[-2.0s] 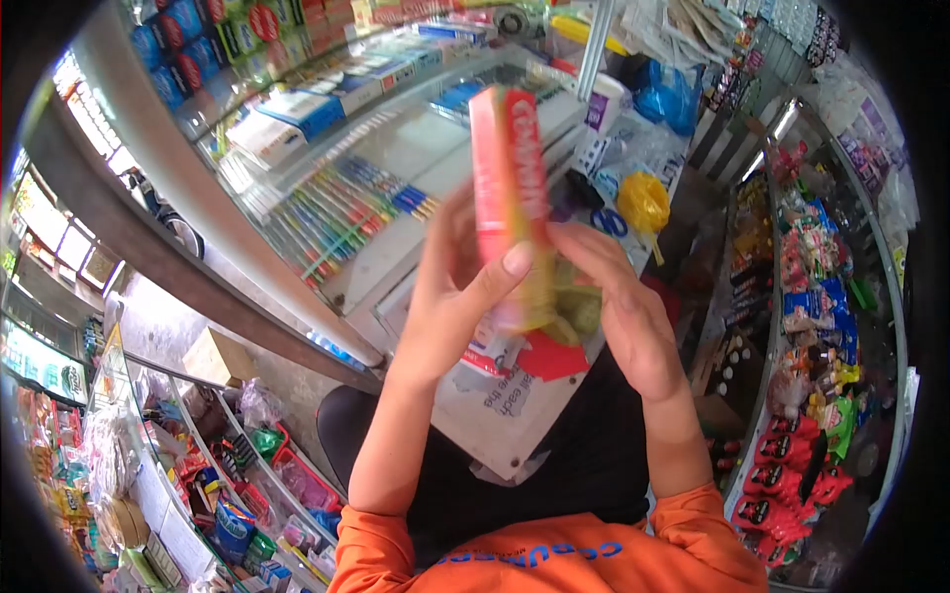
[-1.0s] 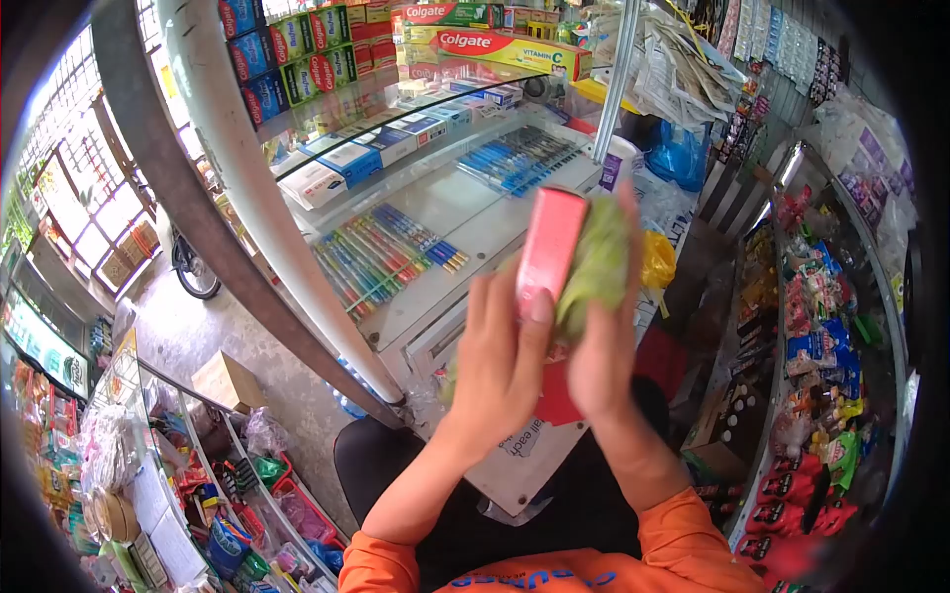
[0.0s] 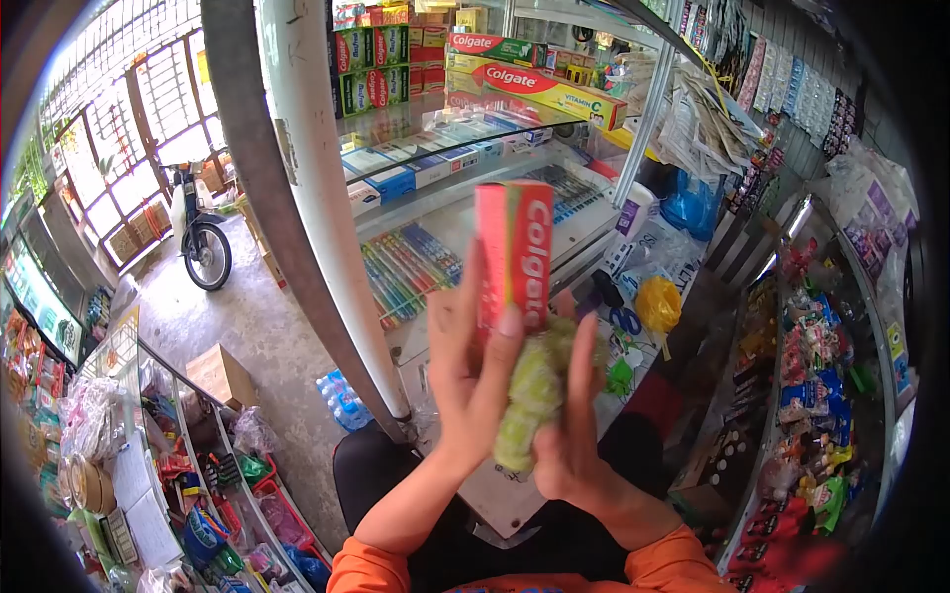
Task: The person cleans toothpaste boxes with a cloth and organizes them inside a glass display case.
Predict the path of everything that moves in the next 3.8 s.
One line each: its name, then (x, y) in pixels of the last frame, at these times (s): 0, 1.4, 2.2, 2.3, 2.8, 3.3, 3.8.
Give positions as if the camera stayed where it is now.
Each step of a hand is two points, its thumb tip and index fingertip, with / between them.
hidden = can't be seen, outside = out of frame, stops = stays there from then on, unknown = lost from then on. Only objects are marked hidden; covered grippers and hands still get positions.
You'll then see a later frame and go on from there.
red and yellow Colgate toothpaste box: (514, 282) (580, 315) (576, 296) (528, 274) (613, 322) (566, 289) (585, 295)
green cleaning cloth: (534, 388) (629, 280) (603, 344) (559, 372) (652, 316) (582, 374) (605, 366)
left hand: (511, 316)/(464, 246) (560, 351)/(552, 282) (565, 325)/(548, 280) (513, 295)/(473, 245) (626, 372)/(591, 283) (581, 333)/(534, 251) (592, 341)/(550, 263)
right hand: (540, 431)/(582, 314) (622, 296)/(646, 202) (624, 347)/(628, 271) (562, 384)/(574, 292) (689, 313)/(671, 255) (610, 370)/(618, 296) (628, 374)/(638, 298)

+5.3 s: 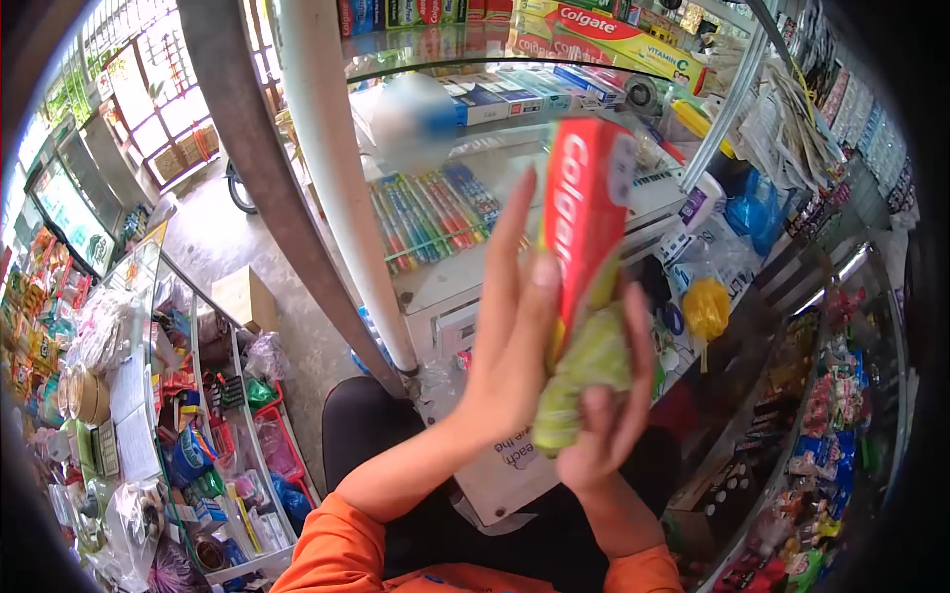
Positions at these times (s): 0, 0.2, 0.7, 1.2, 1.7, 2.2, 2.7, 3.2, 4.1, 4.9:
red and yellow Colgate toothpaste box: (583, 245) (629, 260) (543, 253) (601, 318) (578, 288) (565, 253) (613, 345) (599, 310) outside hidden
green cleaning cloth: (586, 378) (607, 376) (588, 397) (706, 386) (645, 363) (657, 343) (670, 370) (598, 389) stops
left hand: (548, 259)/(523, 183) (609, 296)/(579, 196) (536, 271)/(488, 192) (606, 315)/(614, 294) (546, 259)/(583, 249) (588, 272)/(578, 237) (603, 374)/(603, 327) (590, 353)/(589, 292) (575, 381)/(601, 277) (519, 381)/(547, 291)
right hand: (590, 390)/(623, 286) (633, 385)/(658, 284) (625, 421)/(649, 306) (735, 419)/(782, 350) (646, 364)/(683, 336) (695, 306)/(703, 283) (715, 325)/(715, 304) (669, 317)/(689, 268) outside (608, 32)/(641, 23)

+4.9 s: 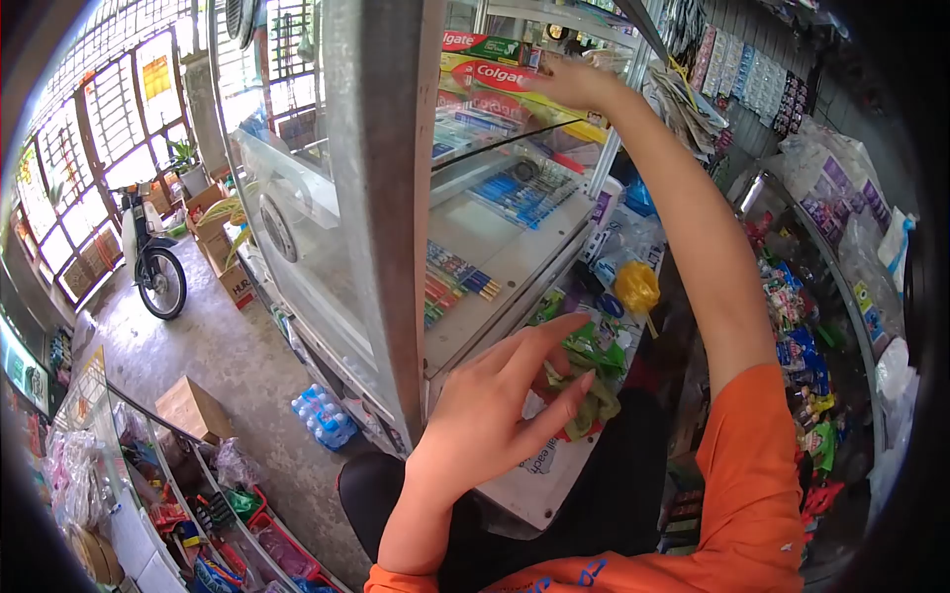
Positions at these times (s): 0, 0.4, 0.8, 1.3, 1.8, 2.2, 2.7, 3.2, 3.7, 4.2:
red and yellow Colgate toothpaste box: (531, 85) (594, 172) (515, 295) (519, 345) (515, 417) (516, 420) (530, 417) (536, 420) (529, 413) (524, 406)
green cleaning cloth: (588, 388) (588, 388) (588, 388) (622, 372) (562, 413) (568, 403) (575, 412) (595, 410) (565, 413) (597, 402)
left hand: (575, 387)/(575, 320) (589, 318)/(552, 262) (537, 294)/(526, 270) (522, 332)/(515, 310) (499, 387)/(514, 370) (536, 399)/(543, 366) (537, 402)/(547, 369) (576, 431)/(546, 388) (561, 430)/(539, 390) (560, 419)/(524, 371)
right hand: (522, 83)/(544, 66) (626, 217)/(628, 177) (593, 392)/(605, 366) (642, 379)/(639, 350) (548, 452)/(558, 432) (552, 435)/(571, 409) (560, 435)/(570, 411) (605, 414)/(608, 397) (570, 411)/(579, 401) (611, 407)/(618, 383)

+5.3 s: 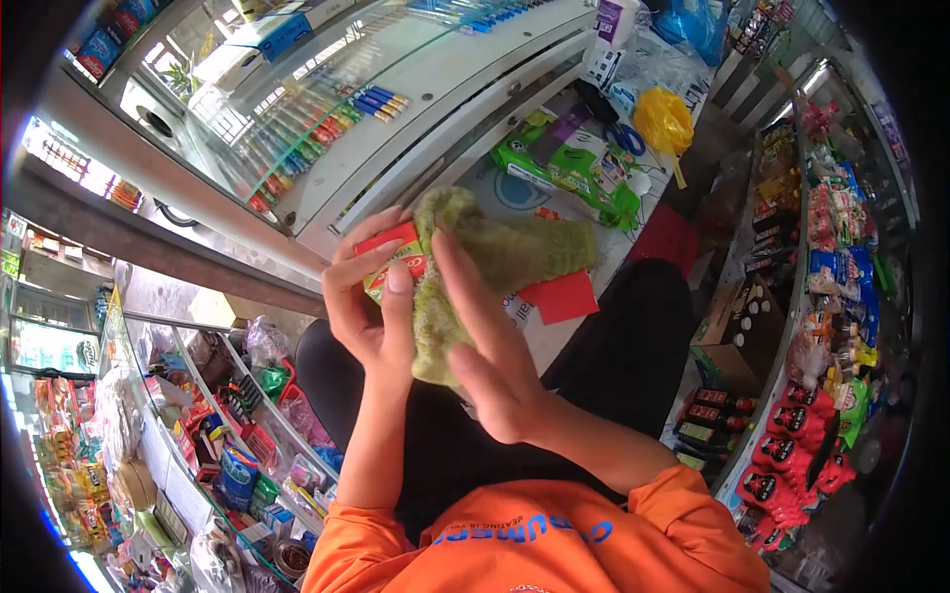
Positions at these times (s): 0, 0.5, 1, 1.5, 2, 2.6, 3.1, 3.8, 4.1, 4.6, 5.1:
red and yellow Colgate toothpaste box: (392, 261) (376, 273) (376, 295) (362, 321) (346, 301) (345, 315) (345, 326) (373, 316) hidden hidden hidden
green cleaning cloth: (478, 267) (467, 275) (481, 277) (464, 277) (441, 266) (422, 294) (478, 278) (405, 286) stops
left hand: (394, 271)/(384, 257) (345, 274)/(362, 211) (387, 312)/(351, 241) (377, 304)/(374, 278) (342, 297)/(333, 242) (332, 288)/(329, 290) (338, 312)/(321, 308) (161, 357)/(159, 272) (408, 267)/(306, 113) (478, 185)/(478, 100) (386, 182)/(406, 118)
right hand: (447, 349)/(448, 236) (429, 364)/(427, 274) (454, 313)/(433, 276) (437, 366)/(425, 282) (415, 372)/(398, 275) (388, 432)/(365, 319) (409, 304)/(398, 286) (563, 312)/(533, 214) unknown

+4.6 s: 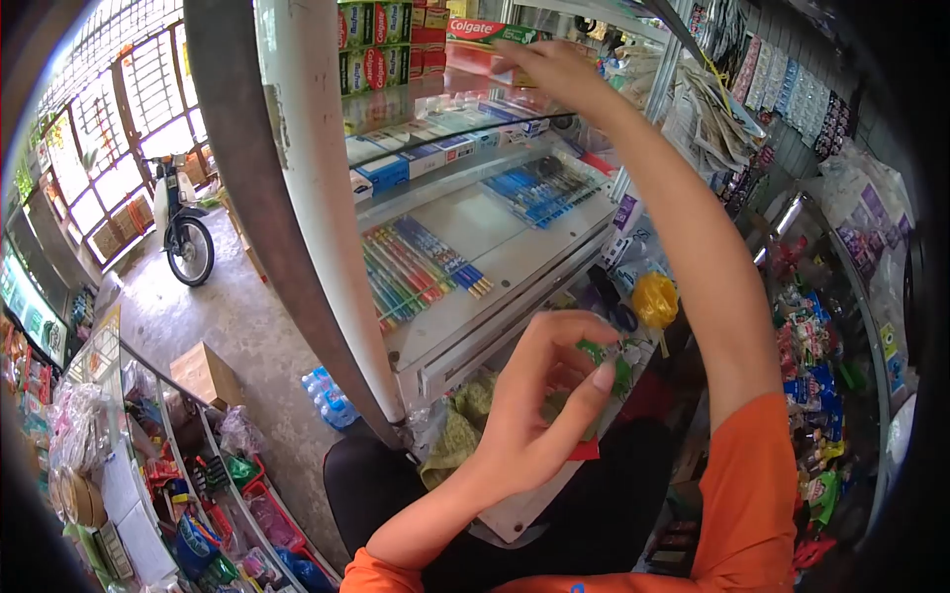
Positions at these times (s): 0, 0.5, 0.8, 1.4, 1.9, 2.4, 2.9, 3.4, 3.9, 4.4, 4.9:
red and green Colgate toothpaste box: (491, 31) (491, 31) (491, 31) (495, 33) (510, 35) (599, 150) (515, 322) (521, 334) (545, 346) (577, 356) (577, 344)
green cleaning cloth: (463, 427) (463, 427) (463, 427) (463, 427) (463, 427) (463, 427) (463, 427) (590, 379) (632, 338) (626, 352) (576, 449)
left hand: (601, 379)/(604, 336) (560, 372)/(569, 338) (560, 372)/(575, 348) (567, 362)/(579, 343) (567, 364)/(580, 345) (563, 327)/(532, 278) (534, 303)/(526, 279) (511, 302)/(519, 275) (533, 332)/(544, 291) (568, 338)/(539, 263) (611, 357)/(564, 280)
right hand: (500, 52)/(506, 66) (447, 54)/(472, 49) (456, 66)/(474, 47) (527, 42)/(551, 22) (537, 38)/(558, 18) (601, 243)/(623, 202) (526, 466)/(552, 411) (618, 403)/(612, 378) (604, 442)/(594, 295) (645, 441)/(633, 253) (634, 502)/(615, 355)

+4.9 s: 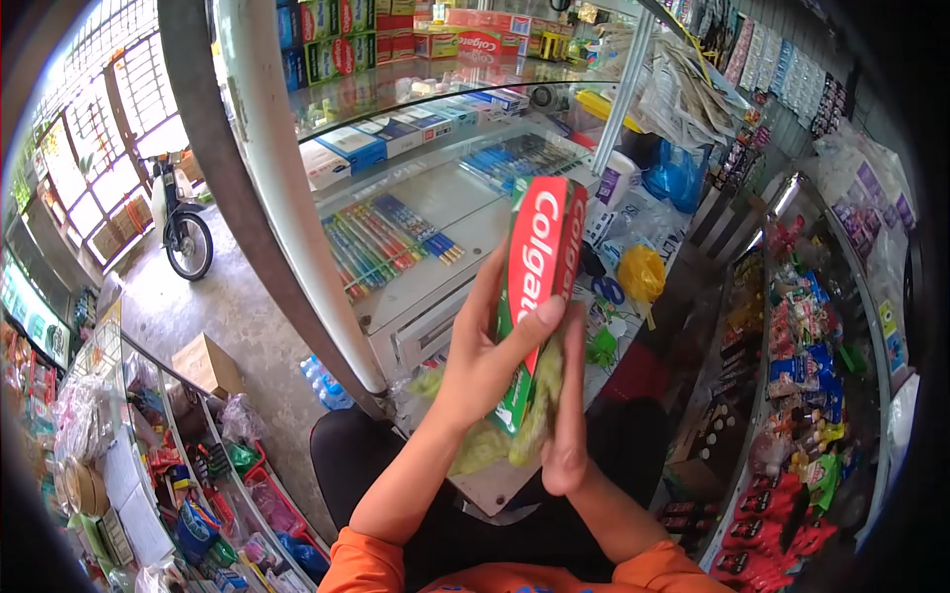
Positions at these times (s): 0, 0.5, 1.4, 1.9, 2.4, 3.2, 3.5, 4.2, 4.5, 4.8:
red and green Colgate toothpaste box: (536, 301) (517, 309) (561, 337) (485, 284) (476, 288) (527, 323) (471, 402) (490, 389) (463, 316) (592, 150)
green cleaning cloth: (531, 403) (530, 440) (579, 362) (500, 434) (613, 328) (602, 346) (530, 437) (551, 323) (534, 414) (534, 414)
left hand: (561, 307)/(519, 237) (529, 299)/(483, 235) (554, 313)/(548, 254) (481, 263)/(442, 213) (472, 265)/(446, 240) (563, 348)/(516, 300) (545, 363)/(444, 330) (524, 325)/(498, 315) (559, 327)/(493, 266) (580, 337)/(463, 230)
right hand: (588, 460)/(575, 311) (574, 477)/(551, 349) (612, 358)/(615, 278) (518, 410)/(529, 330) (681, 299)/(653, 245) (625, 274)/(594, 240) (595, 330)/(563, 286) (588, 282)/(569, 253) (517, 379)/(547, 307) (594, 253)/(623, 232)

